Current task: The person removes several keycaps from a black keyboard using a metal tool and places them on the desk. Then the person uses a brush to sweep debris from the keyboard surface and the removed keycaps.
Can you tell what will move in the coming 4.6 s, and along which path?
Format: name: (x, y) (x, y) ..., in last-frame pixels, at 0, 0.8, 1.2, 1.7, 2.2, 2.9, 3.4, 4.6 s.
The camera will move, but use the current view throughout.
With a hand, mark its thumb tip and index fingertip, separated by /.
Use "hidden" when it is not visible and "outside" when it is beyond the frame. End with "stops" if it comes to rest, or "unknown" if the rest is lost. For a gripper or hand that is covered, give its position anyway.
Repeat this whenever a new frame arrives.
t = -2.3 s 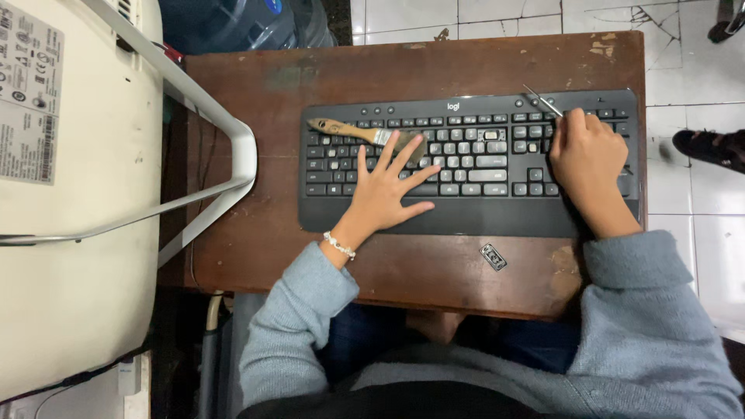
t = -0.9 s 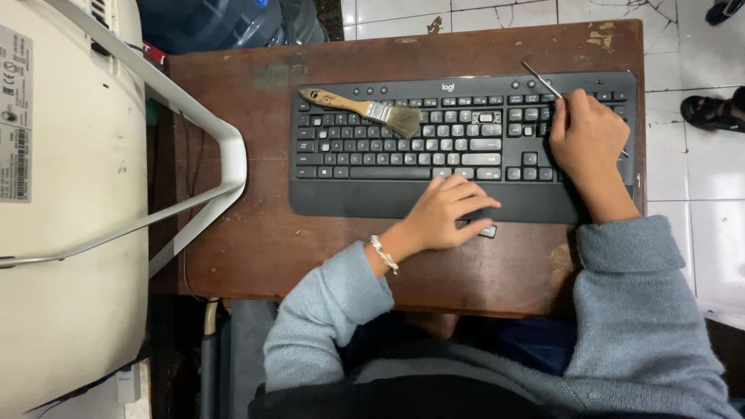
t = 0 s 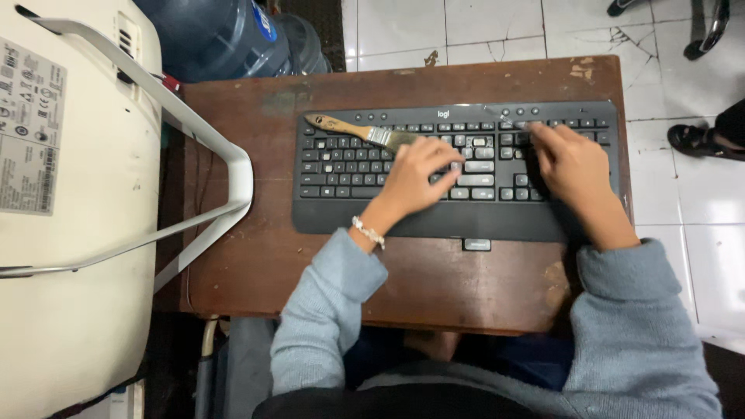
thin metal tool: (552, 136) (536, 139) (528, 134) (526, 135) (525, 132) (520, 136) (522, 132) (512, 131)
small black keycap: (460, 140) (460, 140) (460, 140) hidden hidden (455, 245) stops
left hand: (458, 171)/(462, 164) (454, 143)/(453, 136) (459, 148)/(455, 135) (458, 145)/(458, 131) (468, 162)/(465, 143) (456, 250)/(449, 241) (455, 234)/(454, 213) (445, 150)/(443, 136)
right hand: (541, 145)/(530, 128) (530, 138)/(532, 137) (514, 133)/(531, 138) (507, 137)/(529, 144) (512, 139)/(522, 138) (511, 135)/(527, 143) (516, 134)/(525, 138) (496, 141)/(513, 141)

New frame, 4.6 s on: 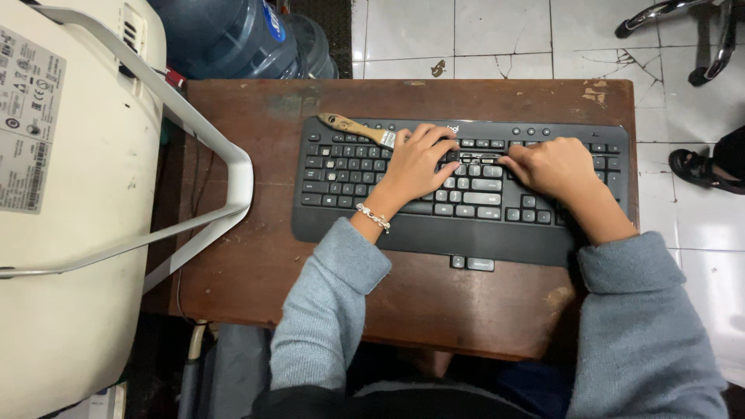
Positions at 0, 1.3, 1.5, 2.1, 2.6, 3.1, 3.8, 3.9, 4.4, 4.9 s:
thin metal tool: (524, 151) (531, 151) (532, 152) (521, 154) (515, 153) (519, 153) (514, 151) (513, 152) stops
wooden-handled paintbrush: (374, 134) (345, 149) (354, 153) stops
small black keycap: hidden hidden hidden (449, 166) (444, 262) stops
left hand: (455, 166)/(454, 151) (451, 170)/(450, 148) (454, 165)/(455, 152) (453, 175)/(448, 156) (441, 269)/(439, 256) (448, 257)/(447, 229) (439, 166)/(439, 151) stops
right hand: (507, 160)/(524, 161) (510, 154)/(521, 149) (512, 156)/(518, 153) (507, 155)/(516, 156) (506, 156)/(515, 155) (506, 155)/(515, 152) (497, 152)/(507, 155) (495, 151)/(508, 159) (489, 157)/(507, 160) (488, 157)/(502, 157)

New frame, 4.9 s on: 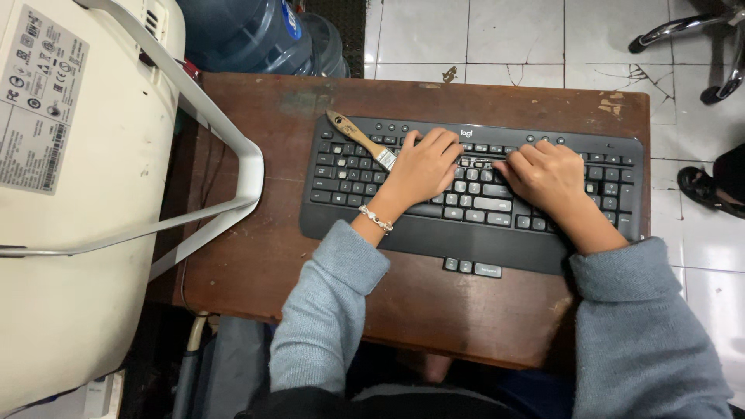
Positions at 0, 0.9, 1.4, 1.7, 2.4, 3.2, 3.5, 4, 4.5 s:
small black keycap: hidden hidden (441, 130) (440, 132) (445, 132) (467, 159) (472, 161) (435, 127) (462, 173)
left hand: (457, 167)/(456, 153) (430, 154)/(435, 130) (434, 149)/(434, 139) (437, 142)/(440, 132) (434, 122)/(451, 118) (468, 171)/(467, 144) (476, 177)/(471, 151) (436, 135)/(423, 99) (473, 186)/(470, 161)

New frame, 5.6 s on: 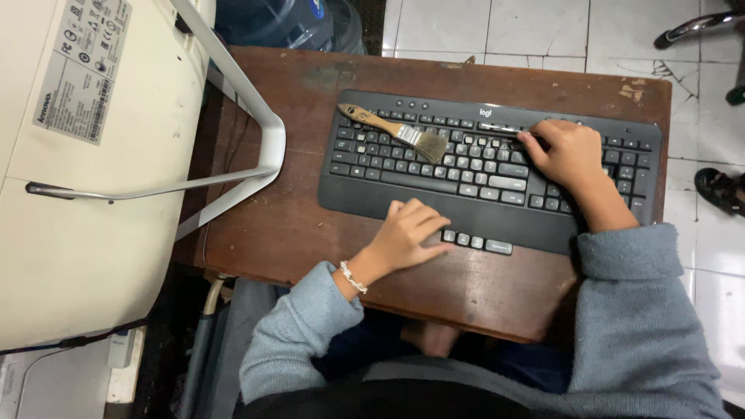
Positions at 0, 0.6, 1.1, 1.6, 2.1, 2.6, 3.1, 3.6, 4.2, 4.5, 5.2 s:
thin metal tool: (536, 137) (534, 135) (529, 133) (525, 139) (529, 133) (522, 136) (517, 136) (517, 137) (516, 136) (517, 133) (510, 137)
wooden-handled paintbrush: (393, 129) (358, 121) (359, 128) stops
small black keycap: (456, 136) (456, 136) (456, 136) (456, 136) hidden hidden hidden (432, 232) stops
left hand: (454, 246)/(448, 224) (401, 166)/(402, 150) (452, 144)/(451, 131) (454, 143)/(454, 130) (454, 142)/(456, 128) (453, 150)/(452, 133) (457, 165)/(457, 159) (429, 236)/(429, 229) (437, 222)/(436, 209) (442, 142)/(441, 134) (441, 144)/(444, 130)
right hand: (523, 135)/(534, 133) (517, 139)/(521, 136) (511, 138)/(515, 135) (509, 138)/(520, 142) (506, 135)/(517, 138) (501, 139)/(512, 141) (505, 137)/(515, 138) (505, 137)/(514, 139) (504, 138)/(512, 136) (499, 138)/(508, 138) (490, 141)/(502, 140)

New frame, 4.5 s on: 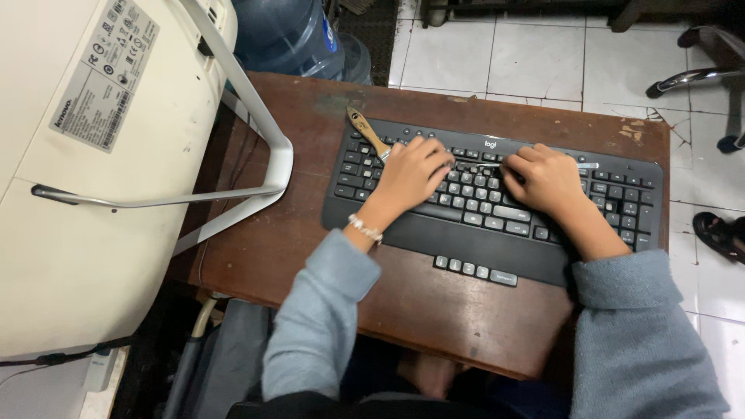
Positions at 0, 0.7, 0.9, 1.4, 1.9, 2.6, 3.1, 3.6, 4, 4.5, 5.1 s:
thin metal tool: (524, 165) (516, 169) (516, 168) (514, 165) (508, 168) (518, 159) (517, 158) (518, 159) (517, 160) (503, 155) (496, 154)
wooden-handled paintbrush: (380, 147) (380, 147) (380, 147) (380, 147) (380, 147) (380, 147) (380, 147) (380, 147) (380, 147) (380, 147) (365, 129)
small black keycap: (448, 162) (448, 162) hidden hidden hidden (416, 259) (427, 258) stops
left hand: (450, 170)/(449, 162) (448, 172)/(451, 159) (450, 170)/(450, 157) (451, 172)/(454, 155) (451, 163)/(451, 159) (420, 266)/(422, 255) (430, 267)/(435, 247) (438, 264)/(436, 239) (463, 413)/outside (455, 403)/(484, 410) (395, 166)/(401, 145)
right hand: (506, 170)/(515, 170) (497, 172)/(508, 172) (495, 171)/(508, 170) (493, 165)/(503, 167) (487, 170)/(498, 170) (510, 161)/(513, 159) (509, 160)/(514, 159) (507, 160)/(513, 158) (505, 161)/(522, 167) (489, 156)/(505, 160) (477, 158)/(485, 153)

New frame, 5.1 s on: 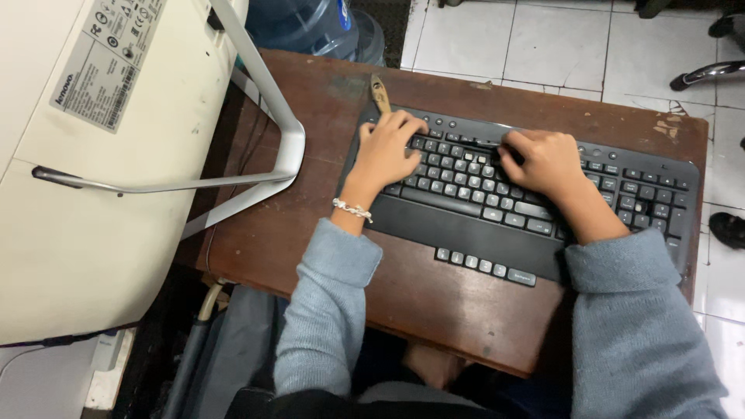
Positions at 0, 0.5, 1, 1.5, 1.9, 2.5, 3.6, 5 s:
thin metal tool: (524, 148) (533, 149) (528, 152) (530, 152) (515, 153) (515, 153) (512, 151) (505, 151)
wooden-handled paintbrush: (385, 116) (337, 134) stops
small black keycap: (456, 151) (456, 151) hidden hidden hidden (423, 256) (431, 251) (431, 251)
left hand: (415, 156)/(422, 134) (454, 158)/(457, 139) (456, 158)/(460, 148) (457, 160)/(456, 147) (459, 163)/(454, 153) (421, 261)/(426, 247) (437, 153)/(441, 138) (440, 159)/(431, 143)
right hand: (503, 151)/(511, 146) (508, 156)/(519, 152) (506, 156)/(517, 156) (499, 155)/(515, 155) (494, 155)/(505, 156) (504, 153)/(514, 152) (494, 156)/(505, 153) (482, 150)/(492, 156)

